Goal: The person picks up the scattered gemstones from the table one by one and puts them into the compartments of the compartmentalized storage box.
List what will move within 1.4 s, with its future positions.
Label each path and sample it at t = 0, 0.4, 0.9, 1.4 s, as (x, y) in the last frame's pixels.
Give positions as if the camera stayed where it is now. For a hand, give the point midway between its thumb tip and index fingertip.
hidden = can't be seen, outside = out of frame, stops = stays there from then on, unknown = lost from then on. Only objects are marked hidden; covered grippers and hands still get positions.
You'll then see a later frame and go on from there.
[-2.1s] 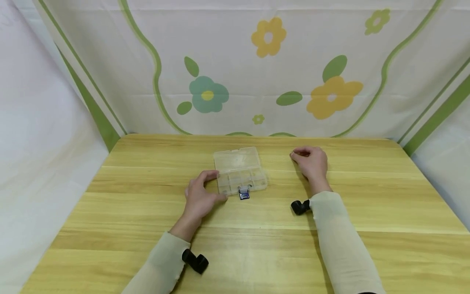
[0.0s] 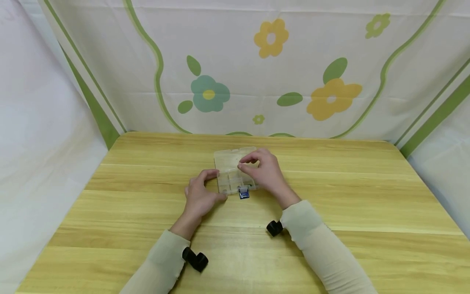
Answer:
small gemstone: (239, 167) (228, 175) (224, 179) (224, 181)
right hand: (239, 165) (228, 174) (223, 178) (223, 179)

